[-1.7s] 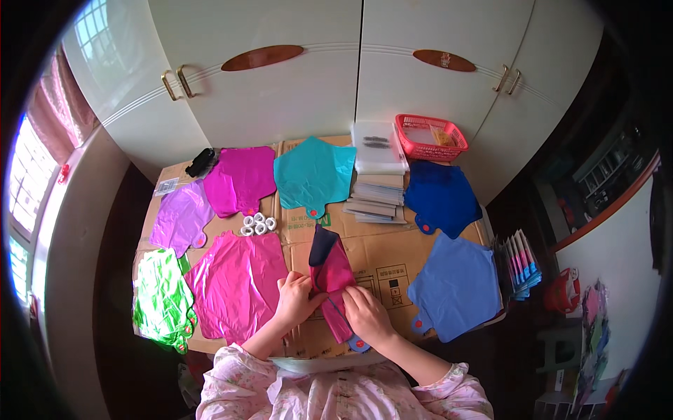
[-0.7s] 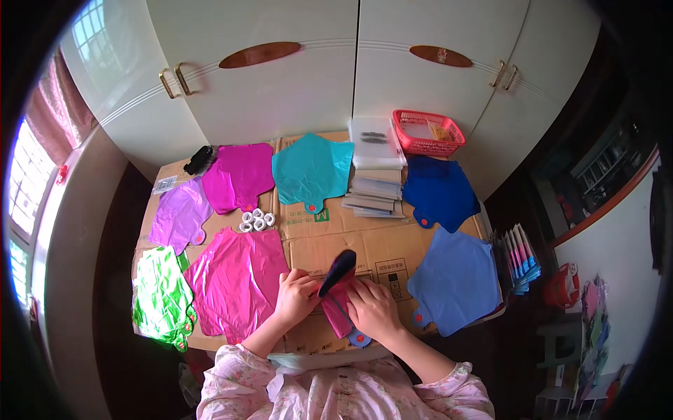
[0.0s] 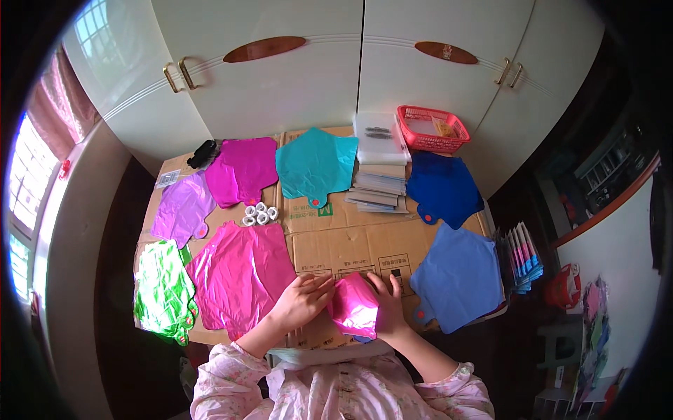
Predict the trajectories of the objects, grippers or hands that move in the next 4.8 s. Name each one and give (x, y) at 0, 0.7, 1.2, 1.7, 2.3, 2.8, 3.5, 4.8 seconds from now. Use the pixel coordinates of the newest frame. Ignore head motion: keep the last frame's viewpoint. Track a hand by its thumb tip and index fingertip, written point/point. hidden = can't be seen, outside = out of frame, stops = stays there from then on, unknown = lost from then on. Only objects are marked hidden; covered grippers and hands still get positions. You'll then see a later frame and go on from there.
folded pink foil balloon bundle: (354, 304) (356, 307) (355, 310) (355, 311) (357, 321) (356, 321) (355, 331) (319, 292)
left hand: (321, 301)/(333, 288) (333, 323)/(334, 287) (331, 325)/(333, 290) (328, 333)/(332, 302) (333, 343)/(338, 315) (332, 344)/(337, 316) (333, 344)/(343, 332) (294, 291)/(296, 296)
right hand: (351, 314)/(354, 288) (367, 312)/(359, 289) (356, 283)/(344, 280) (356, 284)/(345, 281) (361, 296)/(345, 290) (361, 304)/(343, 298) (367, 323)/(344, 313) (336, 294)/(340, 286)

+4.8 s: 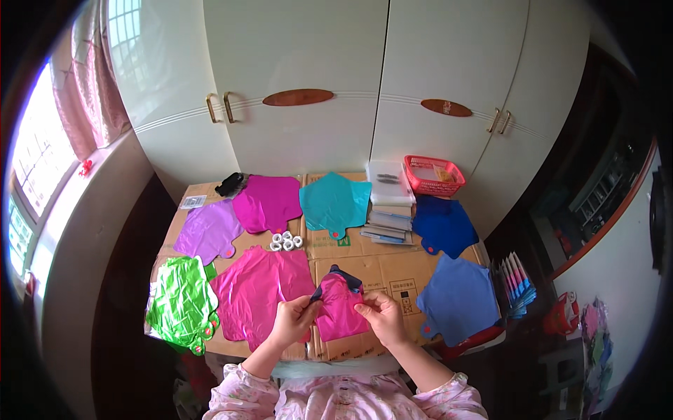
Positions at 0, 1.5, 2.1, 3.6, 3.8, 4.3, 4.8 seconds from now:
folded pink foil balloon bundle: (340, 306) (357, 300) (358, 299) (370, 310) (365, 314) stops
left hand: (318, 304)/(318, 310) (340, 298)/(340, 297) (341, 299)/(339, 298) (345, 321)/(344, 317) (346, 322)/(345, 319) (348, 324)/(351, 308) (360, 341)/(352, 306)
right hand: (355, 307)/(358, 300) (375, 287)/(371, 289) (373, 290)/(372, 287) (379, 287)/(373, 282) (371, 300)/(363, 291) (373, 305)/(367, 297) (377, 314)/(368, 299)

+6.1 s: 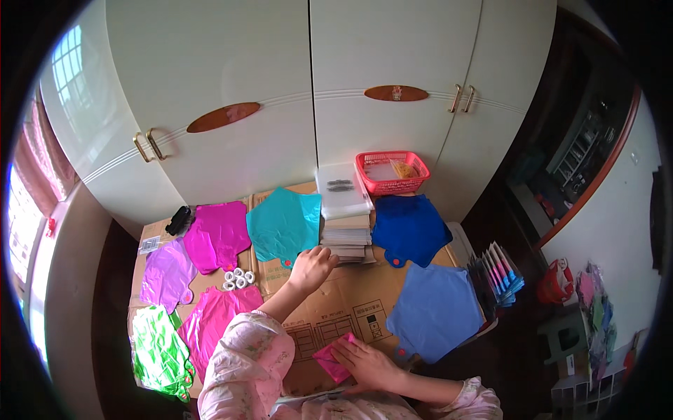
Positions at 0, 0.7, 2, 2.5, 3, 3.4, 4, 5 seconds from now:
folded pink foil balloon bundle: (335, 358) (345, 345) (312, 325) (313, 325) (315, 327) stops
cardboard backing card with blue flap: (348, 253) (313, 312) stops
small white ribbon roll: (249, 277) (249, 277) (249, 277) (249, 277) (249, 277) (252, 278) (278, 287) hidden
left hand: (329, 264)/(331, 262) (284, 350)/(289, 345) (321, 376)/(312, 347) (321, 379)/(320, 348) (333, 385)/(330, 351) (340, 381)/(333, 347) stops
right hand: (344, 389)/(335, 349) (353, 350)/(352, 344) (327, 333)/(305, 307) unknown

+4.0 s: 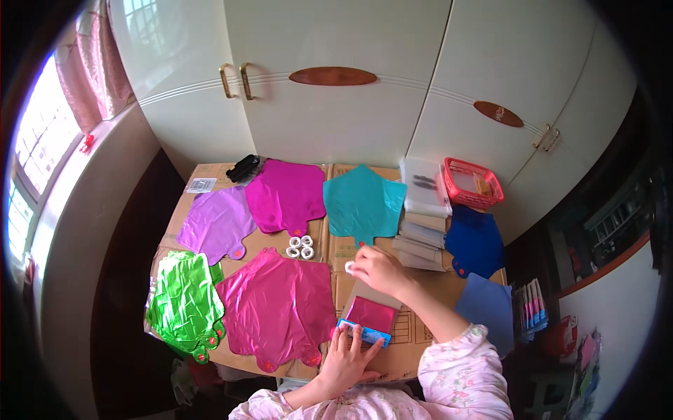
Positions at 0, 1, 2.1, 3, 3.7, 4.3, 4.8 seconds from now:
folded pink foil balloon bundle: (371, 315) (367, 319) (367, 315) (368, 315) (371, 313) (359, 301) (361, 322)
cardboard backing card with blue flap: (371, 308) (371, 305) (371, 304) (372, 304) (373, 304) (364, 289) (367, 311)
clear plastic bag: hidden hidden hidden (421, 187) (430, 205) (427, 276) (426, 278)
left hand: (378, 373)/(383, 339) (376, 373)/(382, 341) (363, 353)/(378, 337) (363, 346)/(380, 329) (366, 339)/(380, 326) (351, 328)/(372, 307) (351, 347)/(373, 332)
right hand: (352, 272)/(355, 269) (368, 310)/(370, 305) (368, 312)/(366, 309) (422, 213)/(418, 199) (429, 223)/(429, 223) (411, 300)/(415, 294) (412, 303)/(412, 297)

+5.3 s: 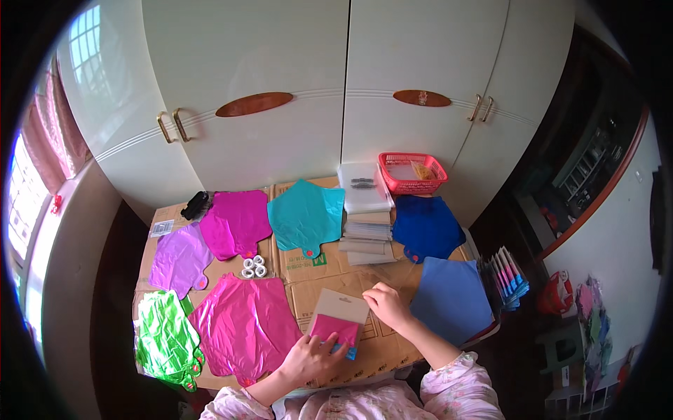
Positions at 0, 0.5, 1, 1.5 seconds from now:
folded pink foil balloon bundle: (334, 331) (341, 326) (345, 317) (341, 318)
cardboard backing card with blue flap: (338, 319) (343, 314) (348, 307) (347, 308)
clear plastic bag: (383, 272) (370, 279) (365, 275) (364, 276)
left hand: (331, 356)/(345, 342) (338, 353)/(354, 339) (345, 342)/(360, 330) (344, 342)/(359, 332)
right hand: (367, 297)/(366, 295) (356, 311)/(356, 310) (357, 309)/(355, 305) (343, 303)/(346, 306)

